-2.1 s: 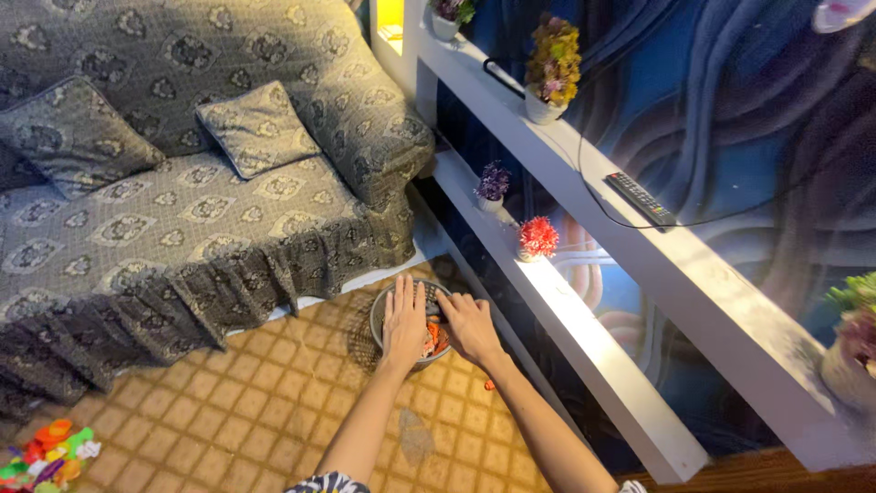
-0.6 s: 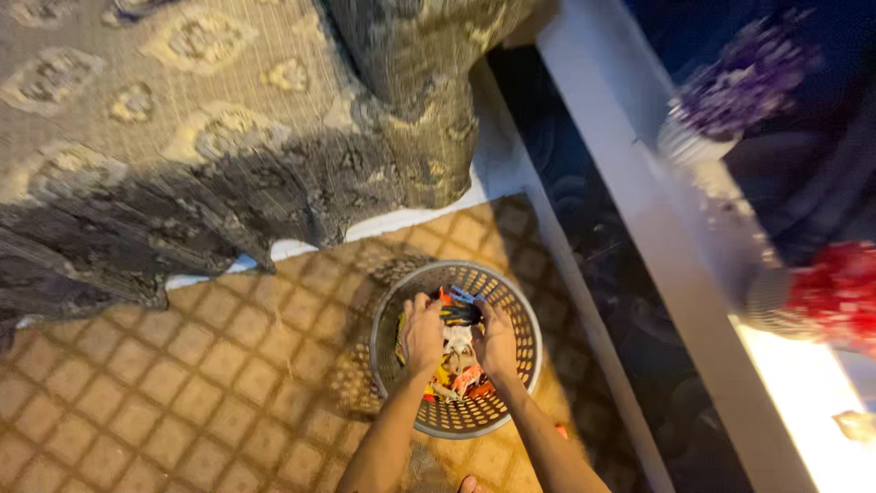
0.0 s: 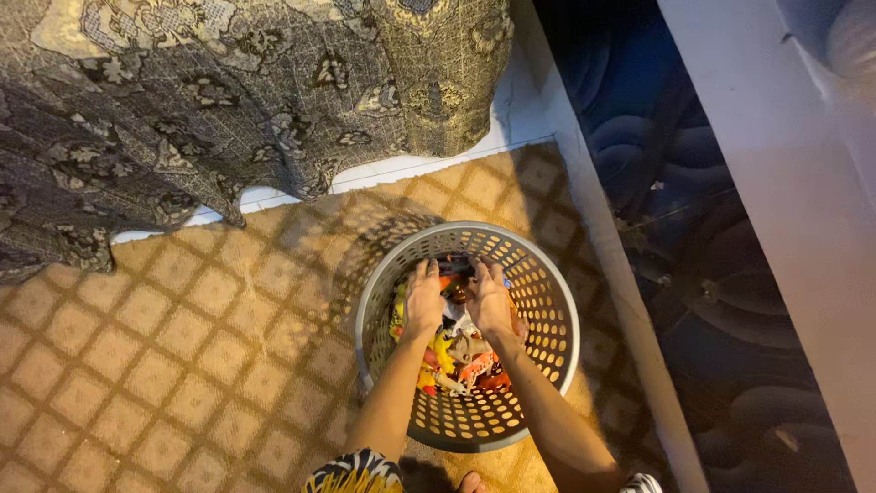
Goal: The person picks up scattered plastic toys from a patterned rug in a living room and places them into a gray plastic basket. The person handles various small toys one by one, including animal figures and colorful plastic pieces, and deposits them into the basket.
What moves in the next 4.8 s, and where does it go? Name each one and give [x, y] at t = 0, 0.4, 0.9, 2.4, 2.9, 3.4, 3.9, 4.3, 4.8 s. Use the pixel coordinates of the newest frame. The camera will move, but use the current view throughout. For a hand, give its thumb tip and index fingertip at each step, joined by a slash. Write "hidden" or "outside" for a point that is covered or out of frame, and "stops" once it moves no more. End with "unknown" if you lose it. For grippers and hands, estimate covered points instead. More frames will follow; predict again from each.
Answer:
left hand: [436, 296]/[433, 262] [436, 309]/[436, 272] [421, 339]/[439, 277] outside unknown
right hand: [476, 275]/[475, 260] [472, 298]/[481, 267] [477, 349]/[518, 290] outside unknown

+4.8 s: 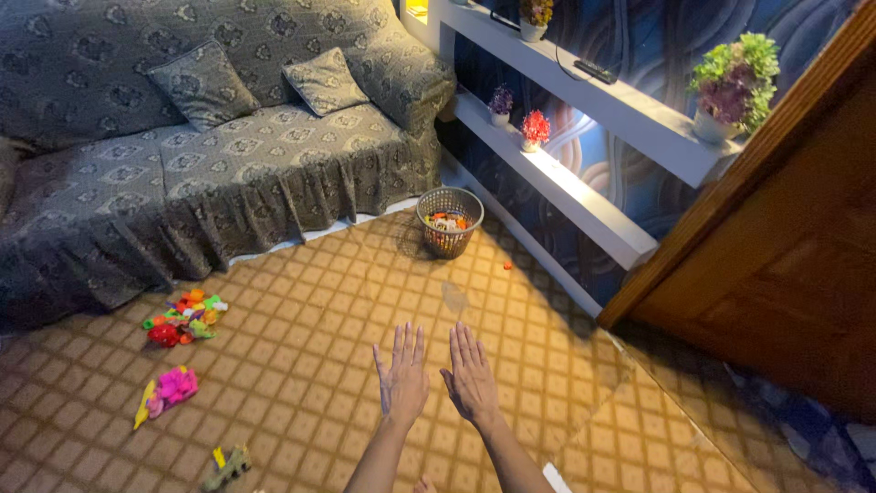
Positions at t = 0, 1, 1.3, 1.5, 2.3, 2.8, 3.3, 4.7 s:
small white and teal toy figure: hidden outside outside outside outside outside outside [238, 452]
left hand: [426, 372]/[419, 326] outside outside outside outside outside/[227, 491] outside/[285, 492] [214, 477]/[206, 429]
right hand: [441, 368]/[456, 328] outside/[306, 471] outside outside outside/[240, 472] outside/[275, 464] outside/[321, 470] [239, 446]/[239, 436]

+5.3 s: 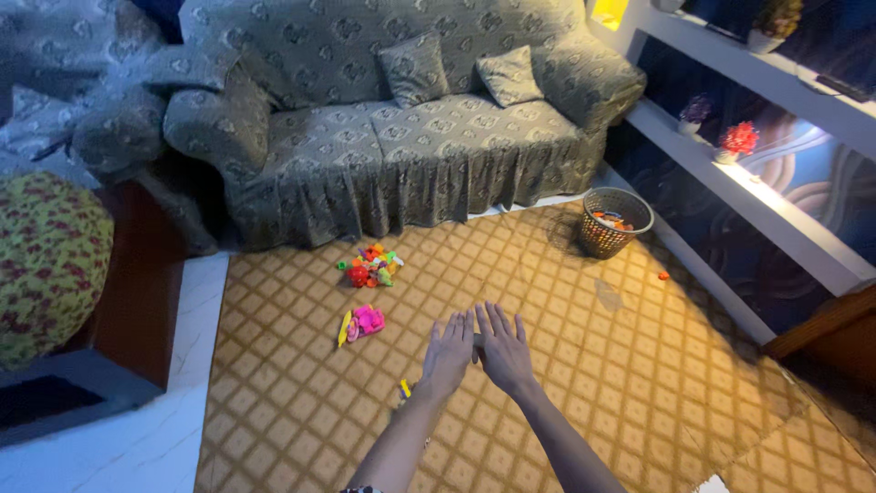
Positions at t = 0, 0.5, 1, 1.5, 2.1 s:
small white and teal toy figure: [476, 342] [534, 308] [622, 289] [664, 265] [666, 210]
left hand: [463, 348]/[467, 311] [520, 313]/[530, 275] [609, 289]/[621, 254] [651, 266]/[663, 230] [655, 209]/[666, 180]
right hand: [480, 351]/[480, 308] [540, 314]/[545, 271] [627, 296]/[639, 251] [670, 268]/[682, 227] [675, 211]/[686, 175]

